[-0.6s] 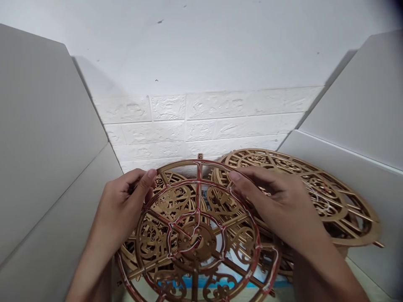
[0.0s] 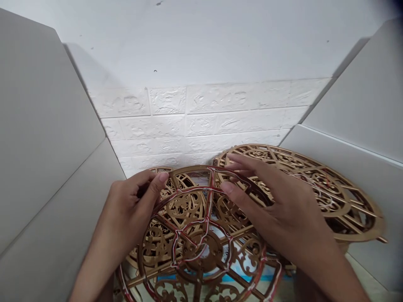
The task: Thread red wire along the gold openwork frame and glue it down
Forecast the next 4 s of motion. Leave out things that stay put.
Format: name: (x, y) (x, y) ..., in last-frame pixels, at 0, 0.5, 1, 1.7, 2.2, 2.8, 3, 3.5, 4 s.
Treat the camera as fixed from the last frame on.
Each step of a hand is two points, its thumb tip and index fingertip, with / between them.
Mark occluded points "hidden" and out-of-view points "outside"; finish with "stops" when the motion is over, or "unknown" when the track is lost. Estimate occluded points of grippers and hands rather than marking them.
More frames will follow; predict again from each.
round gold openwork frame with red wire: (204, 251) (209, 253) (205, 216) (206, 231) (201, 243) (199, 230) (200, 231) (198, 247) (198, 233)
left hand: (168, 174)/(156, 202) (174, 175)/(165, 195) (161, 169)/(155, 180) (171, 175)/(163, 185) (179, 185)/(164, 177) (171, 181)/(156, 175) (172, 179)/(157, 177) (180, 184)/(161, 193) (170, 176)/(160, 181)
right hand: (222, 182)/(223, 160) (214, 186)/(217, 176) (238, 161)/(245, 156) (230, 165)/(234, 149) (219, 174)/(230, 149) (230, 167)/(230, 162) (232, 169)/(228, 172) (221, 176)/(222, 173) (222, 177)/(223, 166)

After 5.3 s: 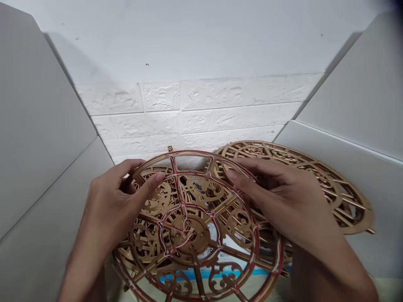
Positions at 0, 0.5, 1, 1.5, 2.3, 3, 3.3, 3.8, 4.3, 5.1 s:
round gold openwork frame with red wire: (190, 237) (187, 253) (188, 265) (189, 258) (200, 251) (202, 255) (204, 257) (206, 258) (203, 253) (202, 249)
left hand: (163, 173)/(149, 169) (181, 187)/(174, 171) (177, 195)/(178, 178) (183, 193)/(169, 195) (187, 191)/(175, 185) (187, 191)/(177, 191) (187, 192)/(176, 192) (190, 194)/(175, 199) (185, 194)/(190, 188) (180, 204)/(198, 203)
right hand: (226, 170)/(218, 169) (214, 184)/(206, 179) (211, 187)/(205, 179) (212, 187)/(207, 176) (219, 188)/(211, 167) (217, 192)/(209, 172) (217, 194)/(211, 174) (219, 196)/(217, 178) (215, 197)/(214, 178) (217, 193)/(215, 177)

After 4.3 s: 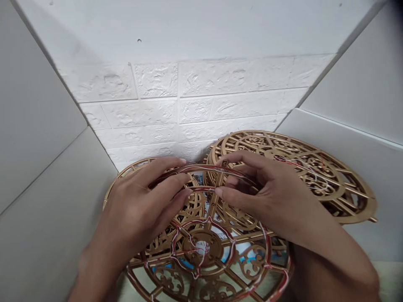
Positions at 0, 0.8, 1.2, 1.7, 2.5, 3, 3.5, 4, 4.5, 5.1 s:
round gold openwork frame with red wire: (202, 247) (202, 244) (201, 244) (202, 244) (197, 241) (204, 257) (199, 269) (201, 248) (200, 248) (200, 253)
left hand: (183, 187)/(188, 180) (177, 198)/(197, 196) (178, 198)/(199, 194) (174, 196)/(197, 193) (184, 188)/(192, 191) (190, 190)/(194, 177) (185, 191)/(172, 184) (171, 179)/(170, 163) (181, 191)/(193, 177) (181, 190)/(194, 182)
right hand: (215, 189)/(214, 169) (217, 184)/(215, 168) (217, 184)/(215, 167) (217, 183)/(215, 166) (209, 186)/(207, 168) (210, 188)/(205, 176) (220, 187)/(213, 179) (231, 167)/(227, 158) (237, 163)/(229, 154) (233, 170)/(225, 158)

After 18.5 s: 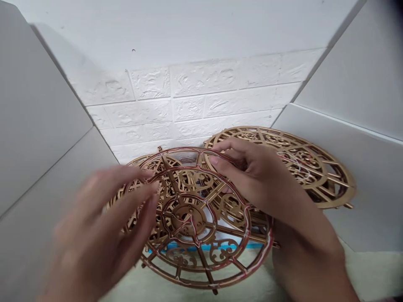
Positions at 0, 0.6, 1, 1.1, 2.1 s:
round gold openwork frame with red wire: (188, 221) (175, 215) (175, 210) (176, 211) (176, 213)
right hand: (210, 158)/(209, 162) (199, 159)/(197, 162) (193, 162)/(186, 161) (191, 165)/(182, 168) (195, 168)/(179, 172)

